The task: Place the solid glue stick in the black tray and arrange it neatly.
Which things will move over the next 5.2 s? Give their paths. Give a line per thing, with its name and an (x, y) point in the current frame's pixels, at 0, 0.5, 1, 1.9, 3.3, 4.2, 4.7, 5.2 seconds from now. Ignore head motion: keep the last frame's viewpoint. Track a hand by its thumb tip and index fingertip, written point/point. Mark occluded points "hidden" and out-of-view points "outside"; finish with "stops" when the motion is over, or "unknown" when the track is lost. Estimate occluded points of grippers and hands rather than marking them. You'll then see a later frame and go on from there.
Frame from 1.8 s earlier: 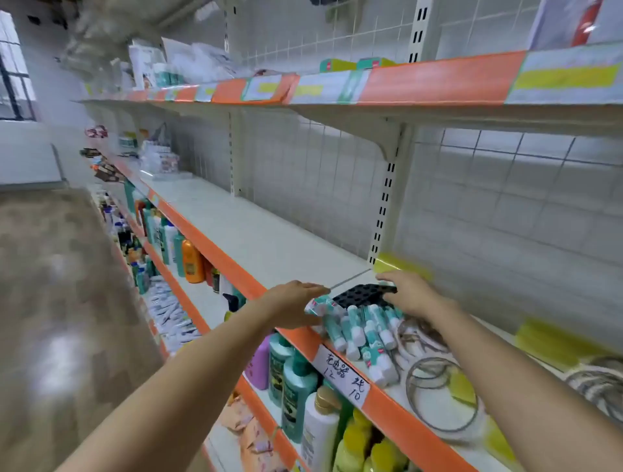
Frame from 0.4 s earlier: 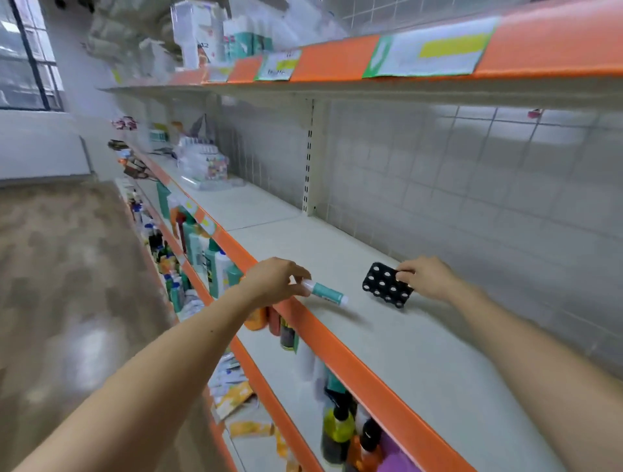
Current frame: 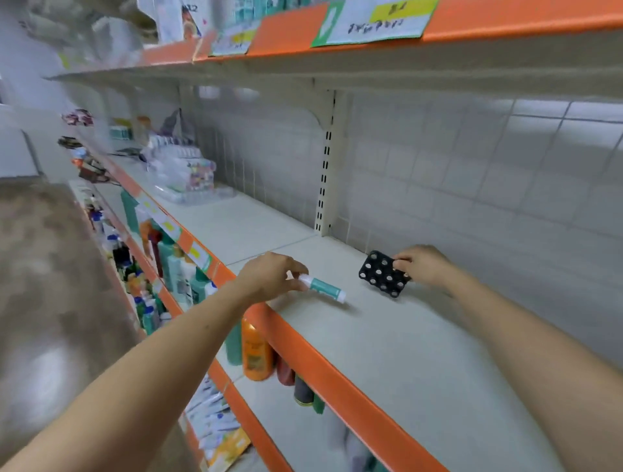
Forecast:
black plastic tray with holes: (384, 273) (340, 241) (334, 250) (311, 233) (329, 249) stops
teal and white glue stick: (322, 287) (301, 235) (308, 236) (331, 213) (339, 219) (334, 234) (327, 231) (327, 229)
left hand: (309, 284)/(308, 276) (290, 228)/(294, 226) (295, 228)/(299, 228) (328, 210)/(331, 210) (315, 243)/(327, 243) (316, 245)/(319, 245) (312, 248)/(321, 244) (308, 246)/(323, 235)
right hand: (395, 261)/(395, 268) (349, 230)/(348, 235) (342, 239)/(342, 245) (318, 221)/(318, 222) (340, 206)/(345, 202) (342, 218)/(347, 221) (326, 215)/(332, 216) (327, 208)/(340, 203)

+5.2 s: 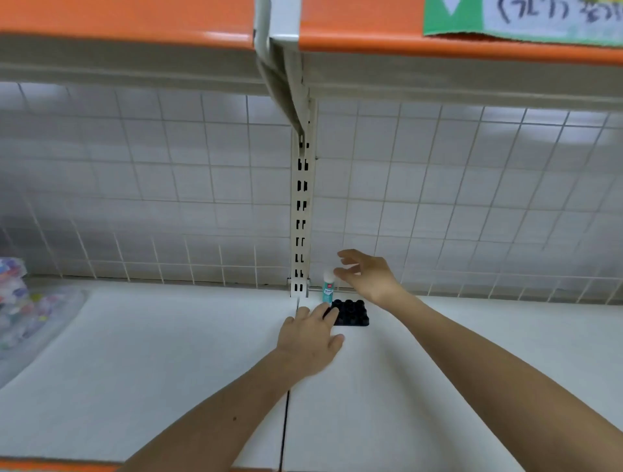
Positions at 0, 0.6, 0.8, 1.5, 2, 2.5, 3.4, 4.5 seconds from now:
black plastic tray with holes: hidden outside outside outside outside outside (503, 369) (398, 313)
teal and white glue stick: hidden hidden hidden hidden hidden outside (584, 351) (444, 308)
left hand: (341, 329)/(337, 301) (522, 338)/(504, 308) outside outside outside outside (542, 413)/(504, 350) (399, 339)/(401, 301)
right hand: (334, 265)/(336, 249) (570, 348)/(553, 325) outside outside outside outside (586, 353)/(574, 357) (440, 305)/(448, 313)

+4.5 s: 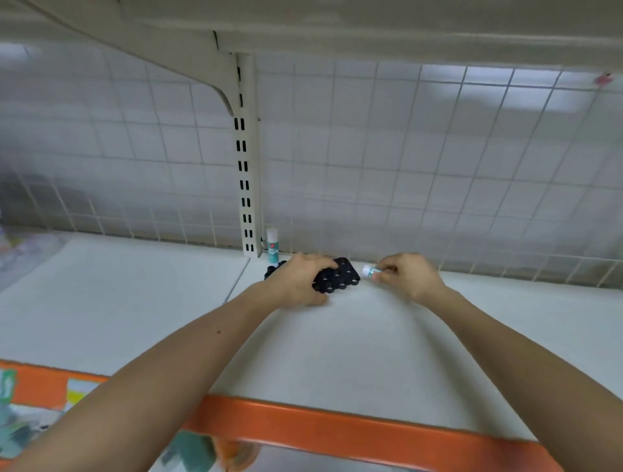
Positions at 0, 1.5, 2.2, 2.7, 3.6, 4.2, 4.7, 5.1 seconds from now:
black plastic tray with holes: (335, 275) (278, 312) stops
teal and white glue stick: (374, 272) (324, 277) (300, 261) (302, 251) (284, 250) stops
left hand: (326, 297)/(336, 264) (267, 332)/(285, 304) (285, 267)/(289, 265) (274, 264)/(282, 257) (275, 279)/(281, 271) (296, 278)/(303, 266) (613, 373)/(607, 342) outside
right hand: (368, 269)/(380, 277) (315, 278)/(321, 281) (312, 246)/(308, 254) (303, 234)/(307, 226) (279, 233)/(283, 231) (323, 253)/(327, 239) outside outside

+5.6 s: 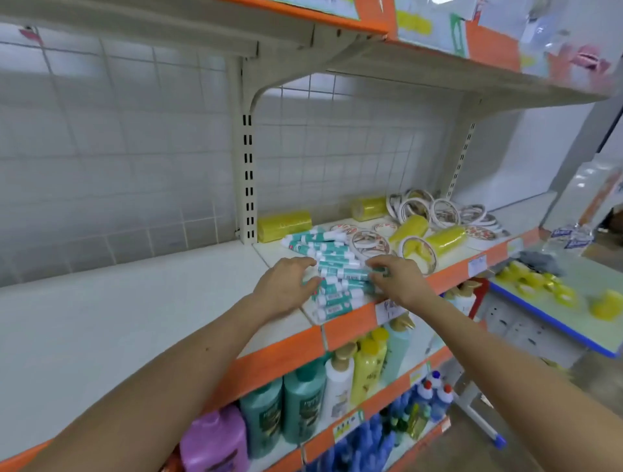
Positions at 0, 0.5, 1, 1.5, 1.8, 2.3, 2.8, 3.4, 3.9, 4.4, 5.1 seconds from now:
teal and white glue stick: hidden (343, 271) (308, 258) (18, 331) outside outside outside outside outside outside outside
teal and white glue stick: hidden (322, 281) (276, 284) outside outside outside outside outside stops
left hand: (319, 276)/(314, 259) (318, 275)/(318, 276) (269, 278)/(269, 278) outside outside outside outside outside outside outside outside
right hand: (370, 270)/(366, 258) (351, 271)/(348, 268) (316, 259)/(313, 257) (19, 344)/(26, 334) outside outside outside outside outside outside outside

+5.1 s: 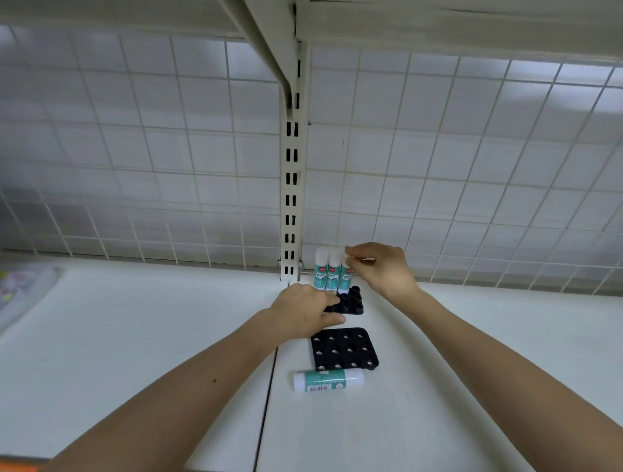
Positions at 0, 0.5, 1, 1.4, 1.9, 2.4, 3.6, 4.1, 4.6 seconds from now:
teal and white glue stick: hidden hidden hidden hidden hidden outside outside outside (497, 356)
teal and white glue stick: hidden hidden hidden hidden hidden outside outside (486, 437) (395, 403)
left hand: (343, 313)/(335, 298) (344, 308)/(345, 279) (402, 324)/(408, 301) outside outside outside outside (534, 471)/(503, 435) (421, 415)/(405, 395)
right hand: (347, 257)/(345, 248) (349, 263)/(349, 233) (436, 331)/(425, 301) outside outside outside outside (604, 424)/(571, 403) (478, 357)/(463, 348)

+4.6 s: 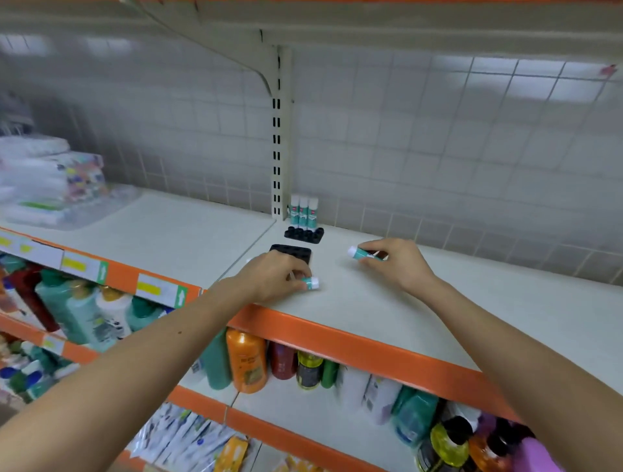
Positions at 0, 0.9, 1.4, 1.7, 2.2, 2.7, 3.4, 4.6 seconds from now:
teal and white glue stick: (366, 254) (327, 216) (327, 217) (326, 212) (321, 212) stops
teal and white glue stick: (306, 283) (300, 275) (300, 275) (300, 275) (300, 275) (300, 275) (300, 275) (312, 214)
left hand: (310, 282)/(310, 276) (315, 216)/(321, 209) (318, 223)/(322, 206) (324, 219)/(328, 212) (312, 235)/(316, 234) (306, 239)/(314, 236) (302, 236)/(312, 234) (315, 214)/(314, 213)
right hand: (356, 255)/(353, 253) (323, 220)/(326, 200) (334, 213)/(335, 206) (331, 204)/(330, 192) (322, 202)/(322, 192) (321, 205)/(323, 197) (313, 245)/(315, 243) (323, 217)/(319, 214)

